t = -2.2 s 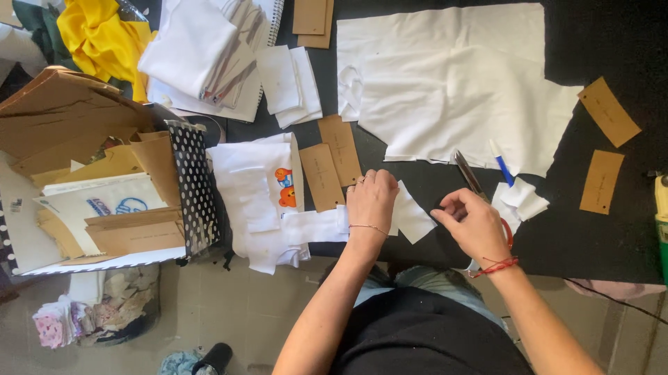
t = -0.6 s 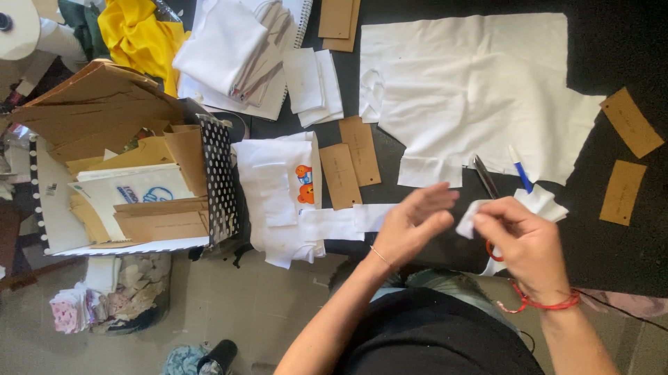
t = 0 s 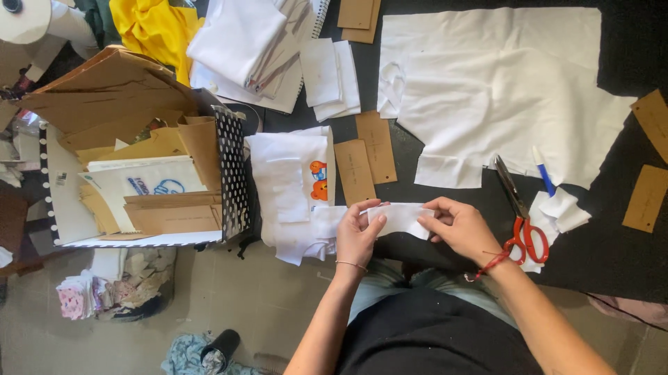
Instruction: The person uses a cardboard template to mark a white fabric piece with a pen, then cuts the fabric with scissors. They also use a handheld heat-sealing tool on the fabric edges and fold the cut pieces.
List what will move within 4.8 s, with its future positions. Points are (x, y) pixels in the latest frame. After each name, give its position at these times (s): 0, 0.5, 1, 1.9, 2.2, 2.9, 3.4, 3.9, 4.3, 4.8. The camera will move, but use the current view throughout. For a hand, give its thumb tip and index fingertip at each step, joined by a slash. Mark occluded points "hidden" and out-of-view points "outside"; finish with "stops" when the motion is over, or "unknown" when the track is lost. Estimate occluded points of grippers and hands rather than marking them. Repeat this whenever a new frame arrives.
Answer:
small white fabric scrap: (566, 210) (566, 210) (583, 208) (627, 247) (629, 248) outside outside hidden hidden hidden
long white fabric offcut: (541, 229) (541, 229) (541, 229) (541, 229) (541, 229) outside outside (630, 302) (350, 286) (178, 272)
small white fabric trimmings: hidden hidden (454, 186) (525, 161) (539, 216) hidden hidden (474, 258) (316, 323) (143, 284)
left hand: (386, 218)/(381, 200) (397, 201)/(402, 186) (453, 200)/(452, 191) (546, 170)/(534, 158) (506, 187)/(502, 193) (563, 169)/(552, 162) (501, 161)/(498, 156) (472, 246)/(470, 245) (314, 281)/(332, 278) (142, 279)/(155, 278)
right hand: (422, 221)/(420, 210) (463, 212)/(474, 195) (601, 219)/(606, 224) (631, 246)/(639, 243) (649, 251)/(647, 244) outside outside outside/(651, 307) (324, 351)/(310, 315) (215, 344)/(193, 314)

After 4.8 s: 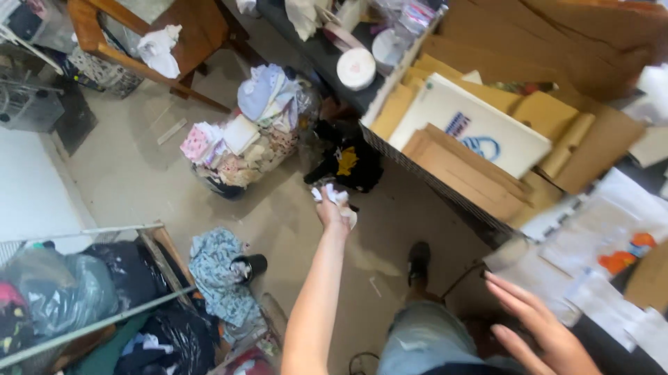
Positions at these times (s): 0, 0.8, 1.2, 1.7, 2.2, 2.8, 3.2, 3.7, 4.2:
left hand: (324, 188)/(332, 196) (422, 249)/(424, 243) (656, 311)/outside outside outside outside outside outside (644, 272)/(655, 269)
right hand: (498, 335)/(490, 288) outside outside outside outside outside outside outside outside

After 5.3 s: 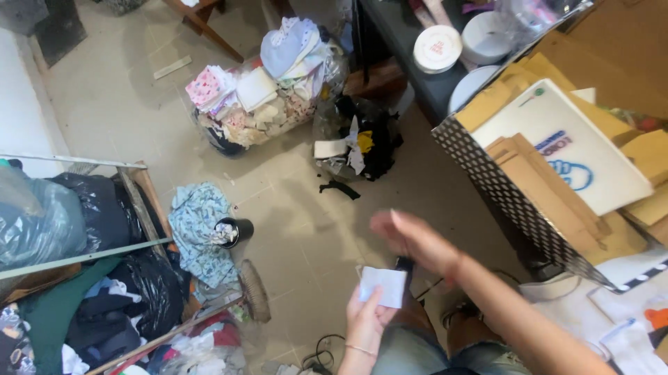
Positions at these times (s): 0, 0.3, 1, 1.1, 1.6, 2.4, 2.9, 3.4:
folded white fabric piece: (382, 286) (484, 331) outside outside outside outside outside outside
left hand: (382, 289)/(377, 278) (496, 333)/(490, 322) outside outside outside outside outside outside
right hand: (397, 216)/(379, 220) (518, 355)/(507, 333) outside outside outside outside outside outside

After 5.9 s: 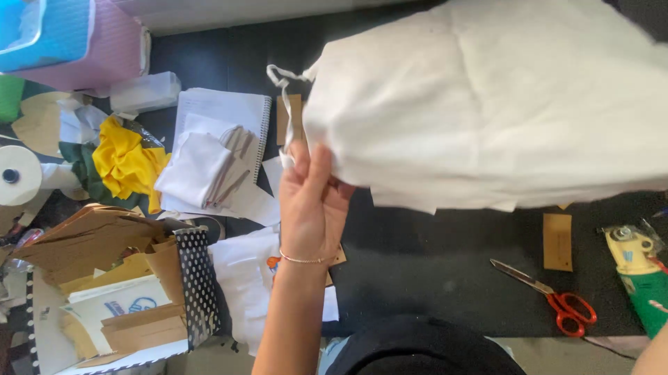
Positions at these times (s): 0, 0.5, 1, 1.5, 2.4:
large white fabric sheet: (485, 104) (449, 162) (442, 158) stops
red-handled scissors: (551, 295) (551, 295) (546, 306) (423, 327) (297, 174)
left hand: (316, 154)/(310, 171) (374, 263)/(367, 266) (358, 259)/(342, 250) (358, 273)/(358, 275) (281, 293)/(285, 301)

